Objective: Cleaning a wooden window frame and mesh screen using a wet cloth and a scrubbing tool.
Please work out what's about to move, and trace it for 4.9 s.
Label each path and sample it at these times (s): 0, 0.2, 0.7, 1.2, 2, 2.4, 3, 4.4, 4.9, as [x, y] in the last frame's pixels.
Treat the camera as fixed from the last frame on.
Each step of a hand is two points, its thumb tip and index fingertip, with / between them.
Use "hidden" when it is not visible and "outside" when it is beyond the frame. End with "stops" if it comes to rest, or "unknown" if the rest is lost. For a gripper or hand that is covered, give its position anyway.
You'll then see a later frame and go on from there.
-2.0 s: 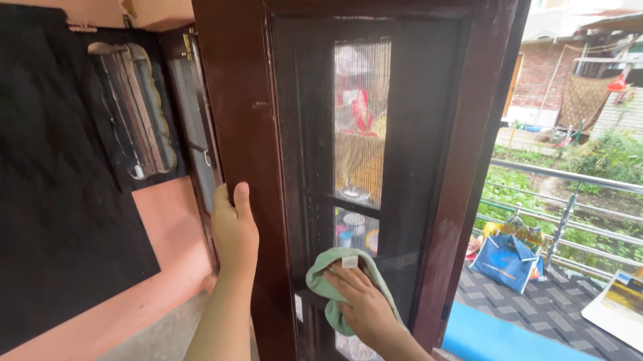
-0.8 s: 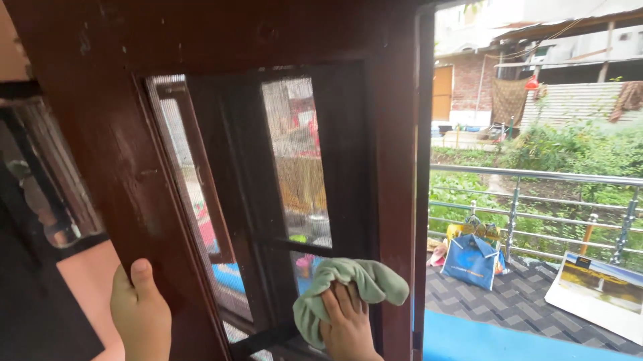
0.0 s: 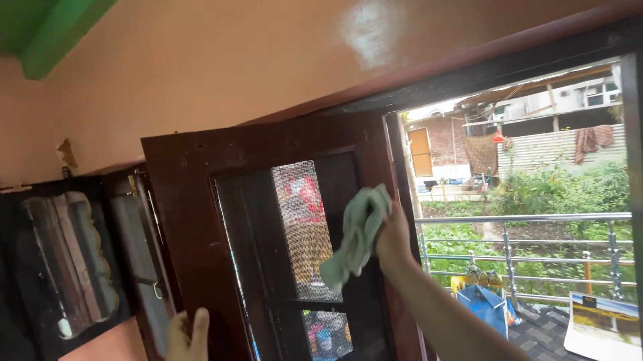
light green cloth: [360, 231] [368, 217] [383, 196] [383, 221] [351, 160] [260, 149] [366, 162] [406, 283] [344, 299]
brown wooden window shutter with mesh screen: [296, 281] [304, 271] [311, 231] [296, 225] [283, 241] [303, 243] [289, 250] [308, 268] [300, 284]
left hand: [200, 307]/[190, 306] [202, 254]/[173, 253] [231, 176]/[184, 146] [185, 148]/[150, 157] [177, 194]/[146, 211] [182, 194]/[183, 213] [187, 201]/[164, 211] [179, 208]/[153, 219] [189, 207]/[187, 223]
right hand: [379, 207]/[371, 203] [390, 177]/[376, 177] [372, 156]/[392, 117] [372, 191]/[387, 153] [348, 126]/[362, 97] [191, 136]/[188, 93] [360, 130]/[375, 104] [390, 254]/[414, 238] [308, 297]/[302, 260]

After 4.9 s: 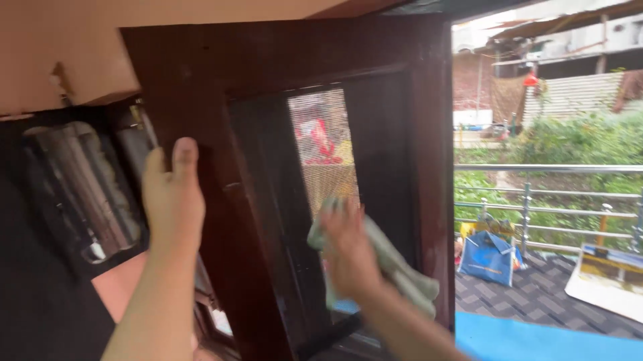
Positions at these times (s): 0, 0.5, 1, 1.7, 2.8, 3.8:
light green cloth: [374, 256] [330, 179] [341, 312] outside [368, 272] [351, 329]
brown wooden window shutter with mesh screen: [327, 241] [328, 243] [332, 247] [351, 247] [328, 221] [324, 235]
left hand: [186, 141]/[186, 163] [176, 140]/[175, 149] [175, 142]/[181, 156] [230, 268]/[210, 260] [231, 265]/[222, 265] [226, 271]/[217, 268]
right hand: [332, 252]/[326, 210] [275, 169]/[245, 131] [312, 343]/[284, 323] [383, 305]/[389, 308] [318, 306]/[310, 281] [339, 340]/[322, 329]

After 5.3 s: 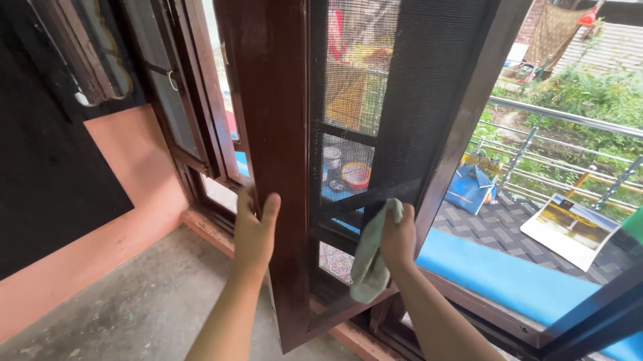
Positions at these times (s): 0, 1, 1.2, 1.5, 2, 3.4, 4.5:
light green cloth: [373, 253] [314, 243] [337, 263] [299, 346] outside [314, 335] [305, 352]
brown wooden window shutter with mesh screen: [362, 135] [359, 165] [360, 164] [373, 155] [367, 159] [338, 206] [336, 276]
left hand: [275, 193]/[259, 183] [285, 226]/[271, 222] [287, 226]/[274, 225] [287, 236]/[277, 223] [284, 246]/[271, 237] [278, 346]/[283, 328] outside/[278, 334]
right hand: [389, 208]/[396, 209] [315, 202]/[327, 188] [309, 261]/[317, 240] [298, 333]/[306, 317] outside/[318, 348] [297, 351]/[319, 331] outside/[301, 359]

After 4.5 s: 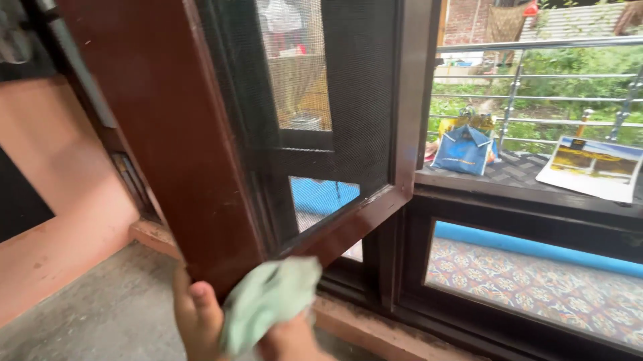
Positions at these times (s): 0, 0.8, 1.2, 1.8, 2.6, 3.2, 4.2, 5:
light green cloth: [269, 299] [297, 256] [373, 193] [386, 195] [347, 238] [360, 175] outside outside
brown wooden window shutter with mesh screen: [286, 90] [295, 102] [288, 143] [311, 134] [310, 98] [306, 78] [309, 183] [302, 206]
left hand: [202, 290]/[199, 247] [208, 262]/[218, 249] [205, 252]/[210, 235] [236, 241]/[233, 226] [237, 267]/[242, 266] [241, 267]/[245, 267] [225, 245]/[226, 234] [213, 250]/[218, 250]
right hand: [262, 335]/[262, 308] [269, 277]/[281, 244] [384, 165]/[405, 157] [391, 174]/[400, 166] [328, 240]/[333, 232] [331, 170]/[334, 133] outside outside

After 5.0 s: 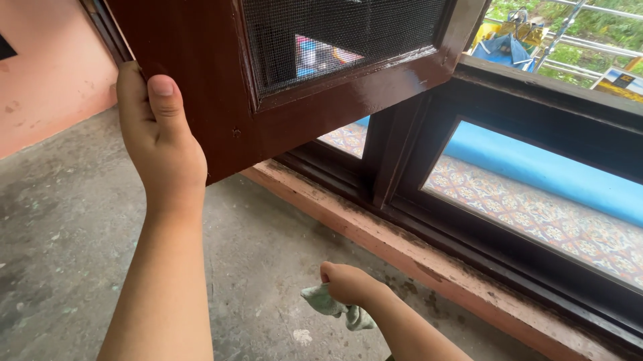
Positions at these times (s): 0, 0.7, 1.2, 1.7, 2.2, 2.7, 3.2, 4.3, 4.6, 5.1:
light green cloth: [337, 306] [322, 301] [377, 291] hidden hidden hidden hidden hidden hidden hidden
brown wooden window shutter with mesh screen: [301, 50] [327, 14] [327, 14] [327, 14] [327, 14] [327, 14] hidden hidden hidden hidden
left hand: [159, 84]/[178, 96] [311, 332]/[303, 308] [352, 279]/[360, 275] unknown
right hand: [336, 284]/[328, 282] [331, 281]/[323, 280] [353, 274]/[348, 267] unknown

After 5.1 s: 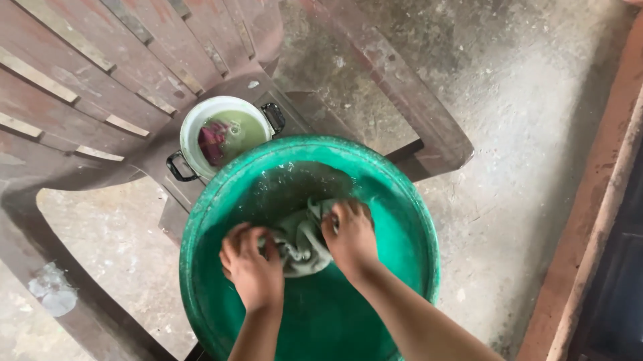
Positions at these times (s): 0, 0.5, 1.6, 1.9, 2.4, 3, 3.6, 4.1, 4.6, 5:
light green cloth: [301, 241] [295, 229] [293, 220] [297, 207] [316, 209] [307, 207] [319, 324] [361, 355] outside outside
left hand: [270, 240]/[263, 233] [287, 226]/[268, 208] [294, 229]/[280, 211] [298, 210]/[264, 187] [268, 256]/[267, 231] [278, 234]/[259, 225] [278, 312]/[290, 282] outside/[273, 307] outside/[381, 315] outside
right hand: [327, 217]/[333, 216] [295, 219]/[301, 204] [300, 207]/[298, 195] [296, 183]/[306, 190] [293, 267]/[283, 234] [275, 245]/[271, 216] [304, 318]/[327, 253] [371, 336]/[373, 299] [417, 333]/[397, 257] outside

